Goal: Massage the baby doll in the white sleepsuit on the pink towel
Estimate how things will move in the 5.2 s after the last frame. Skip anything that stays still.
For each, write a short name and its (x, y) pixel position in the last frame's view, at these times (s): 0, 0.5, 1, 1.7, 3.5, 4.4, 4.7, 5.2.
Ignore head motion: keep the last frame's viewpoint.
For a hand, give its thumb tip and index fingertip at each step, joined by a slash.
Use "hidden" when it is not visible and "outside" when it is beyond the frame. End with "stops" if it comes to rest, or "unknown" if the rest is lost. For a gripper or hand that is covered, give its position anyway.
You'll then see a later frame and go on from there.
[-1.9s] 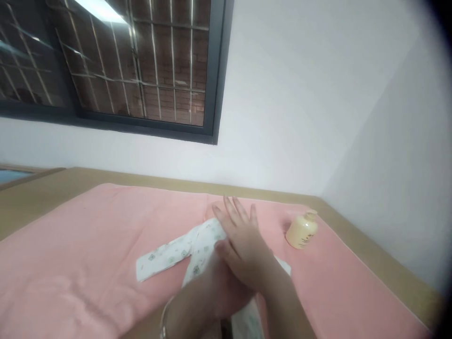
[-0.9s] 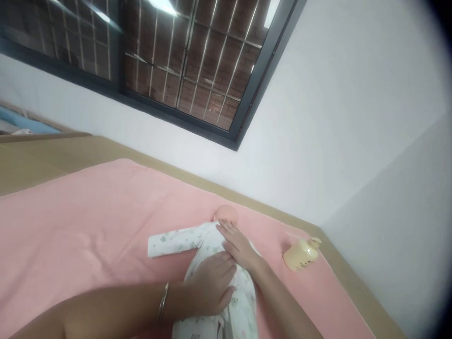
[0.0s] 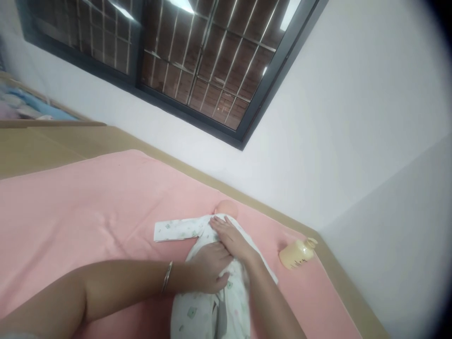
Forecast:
baby doll in white sleepsuit: (217, 259) (218, 257) (218, 257) (219, 252) (217, 244) (220, 249) stops
left hand: (228, 274)/(237, 261) (228, 274)/(236, 263) (228, 274)/(237, 261) (227, 271)/(237, 258) (227, 214)/(220, 214) (227, 223)/(216, 223) (227, 219)/(218, 223) (225, 228)/(219, 227)
right hand: (219, 231)/(208, 223) (228, 245)/(218, 230) (228, 235)/(222, 222) (228, 231)/(222, 219) (232, 236)/(229, 227) (231, 224)/(233, 228) (235, 232)/(232, 234) (238, 222)/(236, 228)

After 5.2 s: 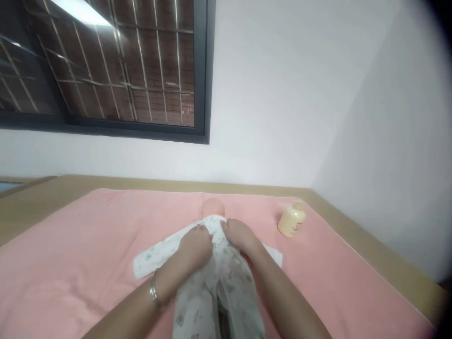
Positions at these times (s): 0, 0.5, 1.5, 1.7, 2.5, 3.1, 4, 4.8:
left hand: (210, 233)/(206, 234) (213, 230)/(205, 228) (213, 222)/(209, 228) (213, 217)/(208, 226) (213, 218)/(206, 228) (213, 217)/(206, 228) (211, 237)/(209, 232) (209, 233)/(201, 232)

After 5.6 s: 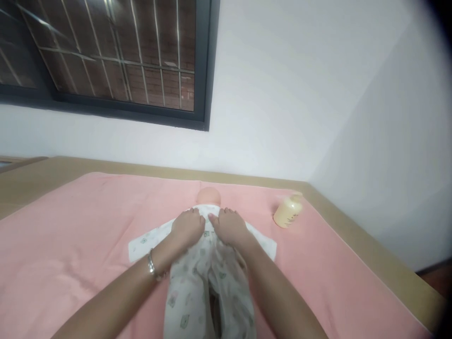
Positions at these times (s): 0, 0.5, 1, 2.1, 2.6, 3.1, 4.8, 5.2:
right hand: (212, 214)/(220, 218) (215, 208)/(221, 215) (209, 215)/(214, 222) (215, 209)/(222, 215) (215, 210)/(222, 214) (217, 217)/(220, 217) (221, 215)/(219, 220) (220, 217)/(219, 221)

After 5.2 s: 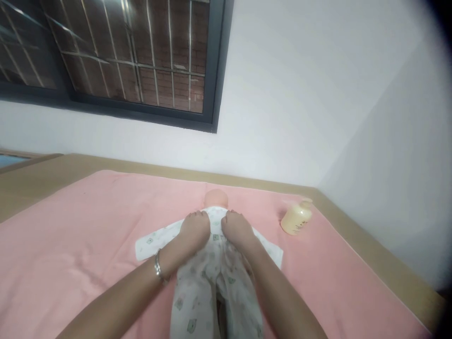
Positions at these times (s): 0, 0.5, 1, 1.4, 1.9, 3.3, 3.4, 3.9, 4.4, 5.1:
left hand: (202, 231)/(205, 223) (203, 219)/(203, 217) (205, 229)/(210, 224) (204, 213)/(205, 217) (205, 213)/(206, 217) (207, 221)/(208, 221) (219, 238)/(221, 238) (239, 277)/(241, 254) (238, 273)/(242, 251) (237, 272)/(239, 255)
right hand: (227, 219)/(226, 224) (221, 225)/(221, 223) (225, 217)/(227, 222) (228, 214)/(227, 220) (227, 216)/(227, 220) (230, 218)/(227, 220) (234, 215)/(226, 212) (208, 225)/(195, 224) (206, 237)/(192, 236) (203, 240)/(192, 243)

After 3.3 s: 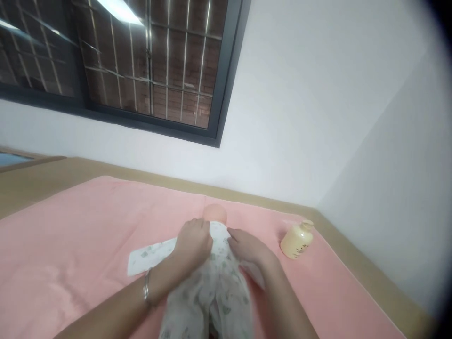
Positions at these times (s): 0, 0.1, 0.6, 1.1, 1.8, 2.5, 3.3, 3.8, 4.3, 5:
left hand: (206, 237)/(208, 237) (218, 257)/(221, 257) (238, 304)/(240, 277) (237, 299)/(241, 273) (236, 299)/(238, 278) (236, 302)/(239, 279) stops
right hand: (231, 235)/(227, 237) (235, 232)/(227, 229) (207, 241)/(194, 240) (205, 255)/(191, 253) (202, 258)/(189, 260) (204, 247)/(194, 246) (209, 249)/(205, 236) (205, 244)/(200, 239) (205, 256)/(198, 262) (212, 244)/(205, 232)

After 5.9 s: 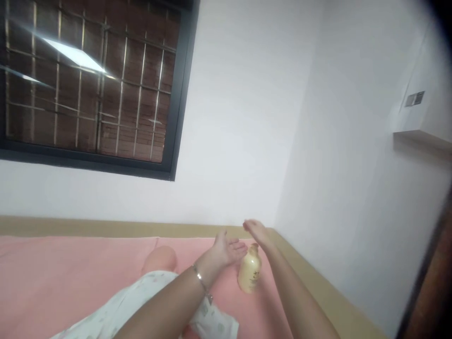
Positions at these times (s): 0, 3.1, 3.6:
right hand: (245, 219)/(244, 227) outside/(65, 298) outside/(59, 300)

